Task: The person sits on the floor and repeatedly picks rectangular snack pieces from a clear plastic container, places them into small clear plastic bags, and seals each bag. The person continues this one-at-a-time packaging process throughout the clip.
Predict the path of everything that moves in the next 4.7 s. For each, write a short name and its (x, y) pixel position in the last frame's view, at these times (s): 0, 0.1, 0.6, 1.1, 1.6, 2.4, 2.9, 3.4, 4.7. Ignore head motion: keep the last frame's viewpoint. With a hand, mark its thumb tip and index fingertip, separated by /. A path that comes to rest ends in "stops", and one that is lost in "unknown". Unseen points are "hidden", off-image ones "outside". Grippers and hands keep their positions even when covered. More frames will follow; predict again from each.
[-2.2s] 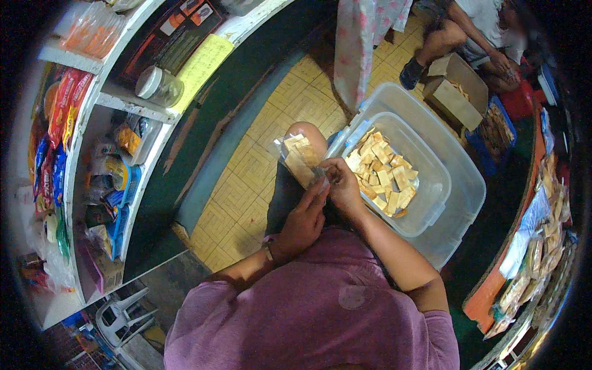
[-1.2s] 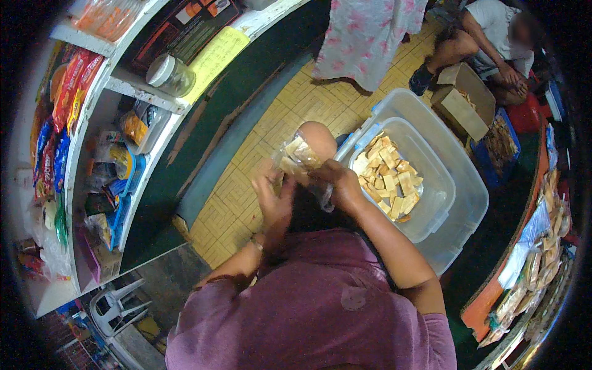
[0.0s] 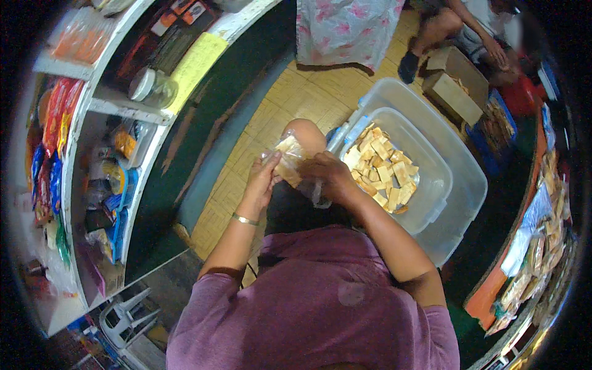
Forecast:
small clear plastic bag of snack pieces: (292, 163) (290, 164) (297, 165) (297, 168) (296, 168) (298, 168) (304, 167) (307, 164) (310, 167)
rectangular toasted snack piece: hidden hidden hidden hidden hidden (396, 174) (393, 168) (381, 183) hidden
left hand: (278, 157)/(274, 151) (277, 155)/(272, 148) (269, 156)/(260, 149) (264, 154)/(259, 149) (264, 154)/(261, 150) (264, 155)/(259, 150) (260, 155)/(250, 146) (332, 204)/(316, 174) (334, 209)/(335, 179)
right hand: (310, 184)/(300, 169) (315, 183)/(302, 171) (323, 183)/(313, 171) (407, 162)/(406, 157) (385, 187)/(387, 184) (405, 181)/(407, 167) (409, 172)/(401, 176) (395, 195)/(395, 187) (338, 195)/(334, 188)

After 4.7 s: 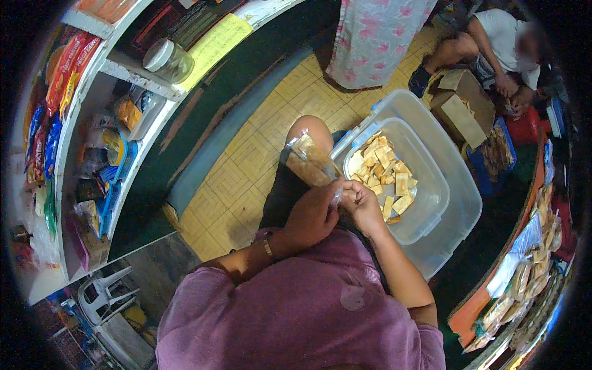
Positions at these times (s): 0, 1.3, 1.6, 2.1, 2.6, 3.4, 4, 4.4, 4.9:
small clear plastic bag of snack pieces: (313, 165) (294, 172) (289, 167) (292, 163) (291, 164) (295, 169) (307, 164) (312, 168) (312, 168)
rectangular toasted snack piece: hidden hidden hidden hidden hidden (379, 187) (357, 218) (350, 214) hidden
left hand: (334, 210)/(339, 180) (284, 161)/(270, 147) (279, 150)/(278, 147) (282, 138)/(279, 135) (281, 137)/(283, 136) (283, 141)/(280, 135) (327, 202)/(325, 173) (342, 210)/(350, 181) (344, 211)/(353, 183)
right hand: (339, 197)/(336, 189) (310, 183)/(316, 170) (315, 182)/(311, 169) (409, 178)/(412, 175) (396, 195)/(400, 195) (391, 196)/(392, 189) (377, 227)/(374, 219) (358, 213)/(357, 207) (345, 203)/(344, 193)

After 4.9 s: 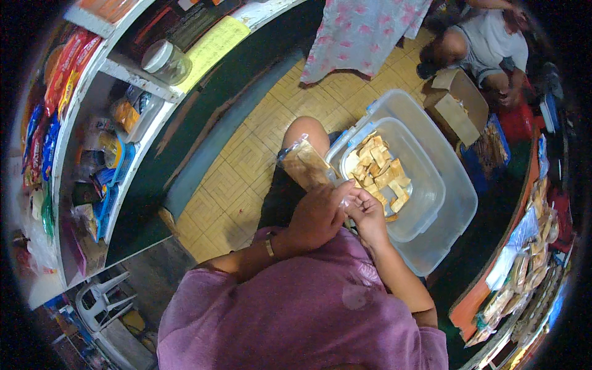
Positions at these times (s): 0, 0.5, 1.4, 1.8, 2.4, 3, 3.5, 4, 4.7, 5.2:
small clear plastic bag of snack pieces: (309, 168) (310, 168) (302, 170) (302, 157) (393, 151) (463, 185) (468, 193) (468, 209) (417, 183) (399, 179)
left hand: (342, 209)/(350, 181) (342, 210)/(347, 196) (347, 221)/(352, 212) (325, 197)/(328, 197) (395, 115)/(422, 95) (428, 88)/(430, 87) (435, 99)/(444, 96) (459, 148)/(454, 125) (421, 171)/(429, 148) (401, 163)/(398, 156)
right hand: (343, 201)/(342, 192) (340, 200)/(340, 187) (322, 187)/(323, 176) (321, 161)/(329, 158) (409, 161)/(420, 129) (485, 177)/(490, 171) (496, 181)/(502, 168) (479, 205)/(486, 194) (432, 179)/(442, 178) (420, 171)/(411, 167)

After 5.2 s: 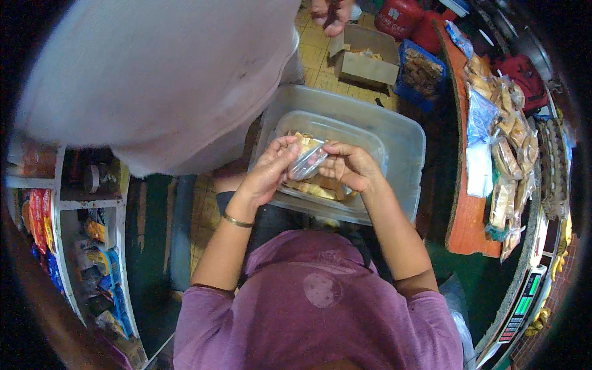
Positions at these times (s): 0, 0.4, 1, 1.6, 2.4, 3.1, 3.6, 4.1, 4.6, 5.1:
small clear plastic bag of snack pieces: (309, 163) (311, 174) (317, 176) (321, 171) (326, 169) (281, 175) (236, 190) (241, 204) stops
left hand: (296, 150)/(296, 145) (303, 164)/(298, 161) (298, 166)/(297, 155) (307, 168)/(305, 155) (314, 165)/(323, 151) (229, 164)/(236, 159) (215, 197)/(208, 183) (229, 218)/(216, 191) (231, 216)/(223, 194) (226, 212)/(224, 195)
right hand: (326, 143)/(317, 144) (317, 176)/(319, 164) (330, 172)/(332, 163) (336, 170)/(336, 157) (338, 164)/(328, 156) (298, 180)/(287, 171) (269, 191)/(267, 189) (268, 198)/(265, 194) (269, 198)/(264, 198) (264, 196)/(261, 195)

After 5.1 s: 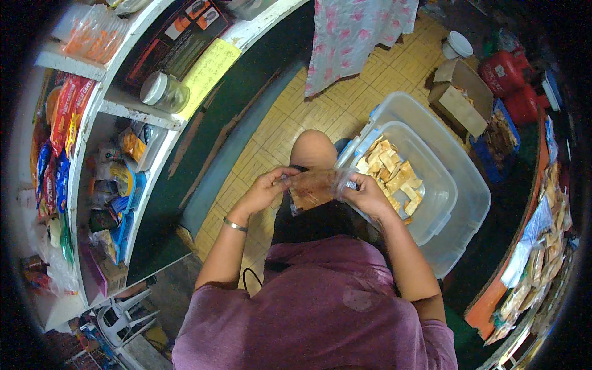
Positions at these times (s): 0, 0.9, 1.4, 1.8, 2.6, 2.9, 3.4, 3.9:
small clear plastic bag of snack pieces: (314, 189) (318, 182) (316, 181) (316, 183) (328, 205) (330, 219) (333, 220) (328, 219)
left hand: (293, 187)/(296, 168) (333, 205)/(328, 180) (338, 201)/(335, 187) (342, 204)/(339, 183) (351, 229)/(359, 211) (321, 228)/(299, 185) (321, 232)/(307, 199) (319, 234)/(313, 201)
right hand: (339, 190)/(335, 187) (343, 192)/(341, 191) (343, 190)/(341, 186) (345, 191)/(341, 187) (343, 200)/(343, 197) (345, 214)/(344, 210) (356, 220)/(353, 212) (352, 226)/(340, 221)

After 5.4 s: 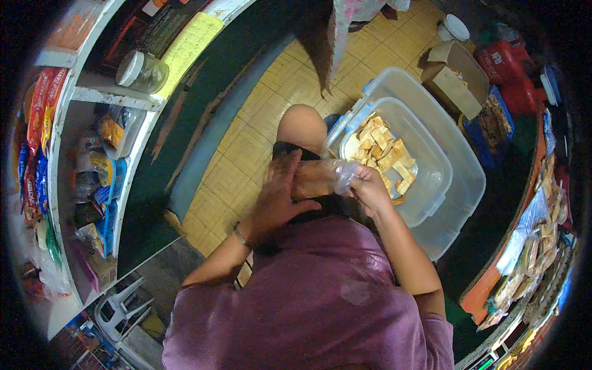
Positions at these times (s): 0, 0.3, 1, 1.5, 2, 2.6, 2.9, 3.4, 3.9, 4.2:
small clear plastic bag of snack pieces: (318, 178) (309, 175) (311, 172) (308, 173) (305, 173) (305, 175) (305, 182) (311, 181) (301, 175) (306, 178)
rectangular toasted snack piece: hidden hidden hidden hidden hidden hidden (369, 174) (383, 180) (356, 216) (349, 210)
left hand: (315, 205)/(302, 151) (294, 196)/(297, 145) (305, 178)/(298, 138) (304, 177)/(293, 136) (292, 179)/(289, 137) (296, 174)/(292, 136) (299, 158)/(295, 129) (295, 166)/(290, 142) (329, 208)/(326, 174) (329, 211)/(330, 174)
right hand: (342, 180)/(334, 173) (336, 179)/(327, 173) (333, 189)/(321, 178) (325, 178)/(315, 172) (356, 193)/(349, 183) (375, 177)/(373, 172) (377, 176)/(378, 172) (394, 191)/(392, 184) (375, 225)/(371, 216) (364, 217)/(363, 209)

